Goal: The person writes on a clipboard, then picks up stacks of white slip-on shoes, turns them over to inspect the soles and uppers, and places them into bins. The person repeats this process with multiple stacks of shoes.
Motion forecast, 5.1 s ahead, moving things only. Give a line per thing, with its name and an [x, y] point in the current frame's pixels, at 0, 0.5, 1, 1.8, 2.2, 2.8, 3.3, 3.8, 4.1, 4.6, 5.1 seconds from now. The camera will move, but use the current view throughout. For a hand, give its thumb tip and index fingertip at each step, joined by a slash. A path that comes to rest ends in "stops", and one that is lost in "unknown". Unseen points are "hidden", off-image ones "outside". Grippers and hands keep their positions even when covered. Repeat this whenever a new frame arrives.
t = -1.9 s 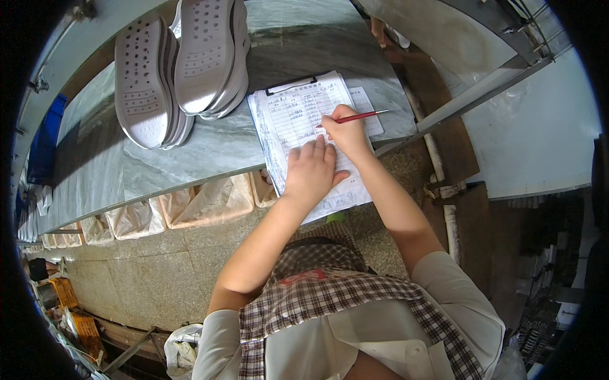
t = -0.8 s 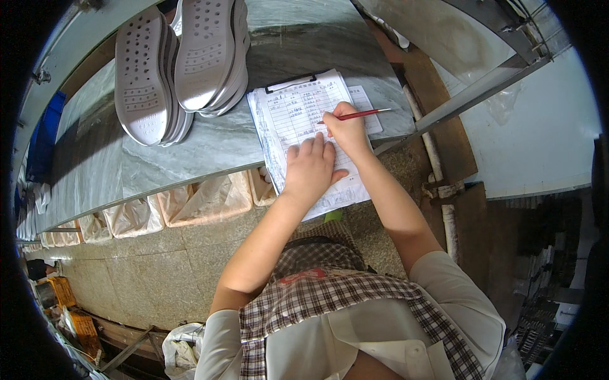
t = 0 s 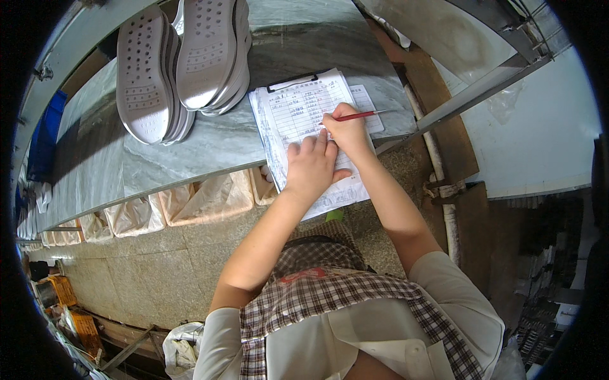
red pen: [354, 117] [355, 115] [358, 116] [415, 140] [364, 272] hidden hidden hidden hidden hidden hidden
clipboard with paper forms: [311, 141] [311, 141] [311, 141] [311, 141] [311, 141] [311, 141] [316, 144] [319, 145] [327, 123] [343, 77] [343, 77]
small white notepad: [366, 107] [366, 107] [366, 107] [366, 107] [366, 107] [366, 107] [366, 107] [368, 106] [399, 98] [377, 126] [279, 138]
left hand: [346, 173]/[330, 142] [346, 173]/[329, 142] [346, 173]/[329, 144] [306, 187]/[303, 166] [295, 246]/[294, 234] [260, 190]/[270, 191] [288, 207]/[280, 183] [289, 208]/[279, 183] [299, 179]/[287, 155] [309, 128]/[290, 112] [277, 156]/[271, 146]
right hand: [324, 117]/[332, 122] [326, 117]/[334, 121] [327, 116]/[335, 122] [385, 147]/[378, 142] [374, 279]/[379, 274] [321, 263]/[330, 261] [380, 123]/[385, 118] [374, 116]/[382, 106] [409, 120]/[417, 104] [387, 138]/[391, 116] [369, 138]/[368, 132]

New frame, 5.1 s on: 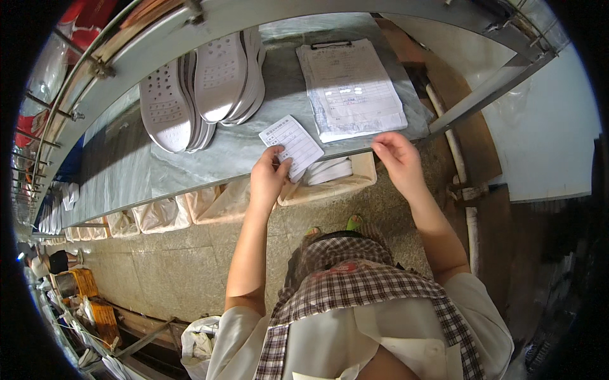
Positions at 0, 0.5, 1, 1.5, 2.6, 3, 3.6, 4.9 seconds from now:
red pen: hidden hidden hidden hidden [347, 145] [347, 136] [328, 147] [338, 137]
left hand: [289, 164]/[284, 154] [295, 165]/[284, 148] [295, 179]/[291, 159] [286, 168]/[276, 150] [252, 136]/[250, 135] [263, 143]/[262, 138] [258, 141]/[252, 135] [258, 145]/[258, 135]
right hand: [375, 147]/[374, 141] [319, 250]/[324, 251] [323, 251]/[322, 246] [321, 255]/[320, 250] [336, 145]/[334, 129] [328, 126]/[324, 122] [309, 152]/[308, 138] [319, 123]/[314, 123]

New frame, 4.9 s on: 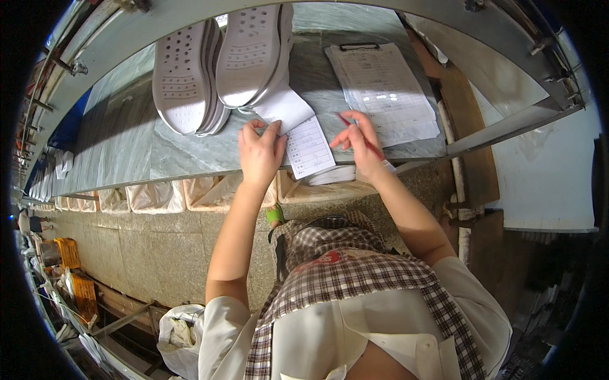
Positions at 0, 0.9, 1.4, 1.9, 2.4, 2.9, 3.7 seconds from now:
red pen: [364, 142] [354, 122] [354, 123] [356, 124] [356, 123] [358, 124] [376, 121]
left hand: [277, 138]/[279, 128] [308, 156]/[298, 134] [307, 156]/[299, 133] [307, 156]/[299, 134] [307, 155]/[298, 134] [307, 155]/[298, 133] [292, 119]/[289, 120]
right hand: [347, 125]/[340, 124] [324, 125]/[333, 130] [324, 125]/[334, 130] [327, 125]/[336, 130] [328, 124]/[336, 129] [328, 125]/[337, 129] [357, 103]/[358, 116]

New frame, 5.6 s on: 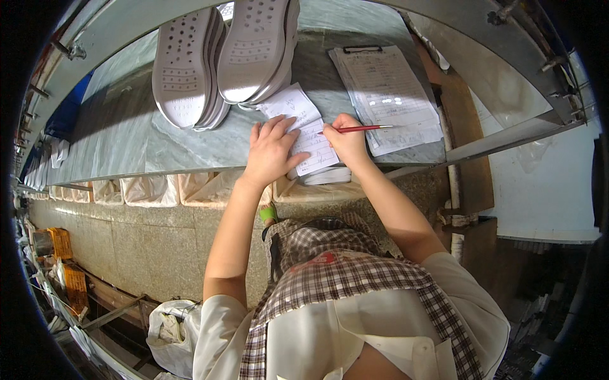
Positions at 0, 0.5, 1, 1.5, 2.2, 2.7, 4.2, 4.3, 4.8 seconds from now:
red pen: [357, 128] [356, 127] [371, 128] [350, 117] [357, 125] [356, 127] [360, 129] [360, 127] [371, 130]
left hand: [305, 155]/[297, 132] [305, 156]/[297, 132] [301, 144]/[295, 134] [287, 117]/[284, 118] unknown
right hand: [325, 127]/[334, 132] [327, 128]/[335, 133] [344, 111]/[346, 119] [321, 113]/[329, 106] [325, 121]/[335, 128] [325, 129]/[332, 133] [329, 128]/[336, 132] [329, 128]/[336, 132] [338, 120]/[344, 127]

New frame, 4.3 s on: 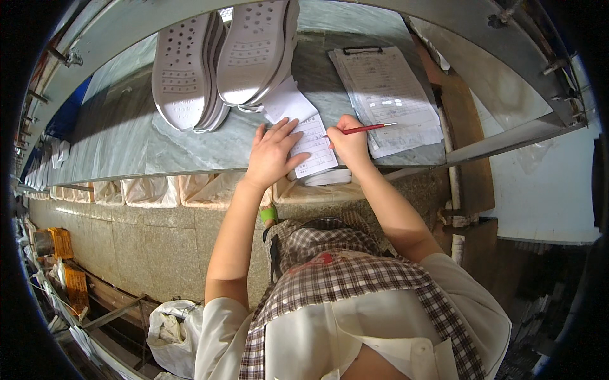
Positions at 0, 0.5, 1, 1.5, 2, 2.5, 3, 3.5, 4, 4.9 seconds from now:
red pen: [360, 129] [371, 132] [358, 126] [354, 129] [356, 130] [357, 130] [358, 132] [361, 128] [362, 168] [379, 138]
right hand: [329, 130]/[336, 134] [338, 122]/[344, 128] [325, 125]/[335, 131] [324, 130]/[332, 134] [325, 129]/[333, 135] [325, 130]/[333, 135] [327, 129]/[334, 133] [330, 127]/[339, 134] [333, 153]/[334, 144] [344, 111]/[341, 105]

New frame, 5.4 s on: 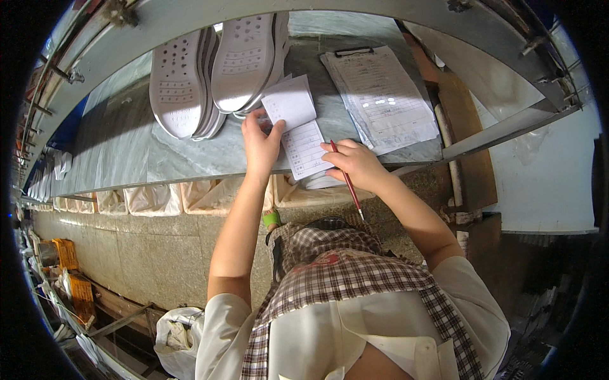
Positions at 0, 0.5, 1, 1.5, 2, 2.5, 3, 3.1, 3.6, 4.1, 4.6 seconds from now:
red pen: [347, 180] [346, 183] [388, 209] [399, 228] hidden hidden hidden hidden hidden hidden hidden
small white notepad: [306, 149] [307, 145] [332, 180] [399, 126] [403, 95] stops
stack of white slip-on shoes: [184, 84] [184, 84] [184, 84] [184, 84] [184, 84] [184, 84] [184, 84] [184, 84] [184, 84] [173, 96] [163, 157]
left hand: [278, 119]/[266, 115] [249, 142]/[247, 138] [309, 180]/[298, 152] [381, 127]/[374, 105] [372, 143]/[377, 135] [336, 198]/[328, 194] [247, 304]/[239, 297] [259, 307]/[247, 297] [259, 289]/[254, 282] [244, 262]/[229, 250] [189, 164]/[163, 132]
right hand: [330, 173]/[329, 161] [331, 166]/[331, 161] [363, 201]/[362, 188] [404, 224]/[410, 201] [358, 246]/[351, 238] [338, 258]/[337, 255] [301, 245]/[296, 233] [303, 218]/[300, 207] [260, 109]/[269, 112] [212, 130]/[214, 127] [256, 200]/[254, 192]

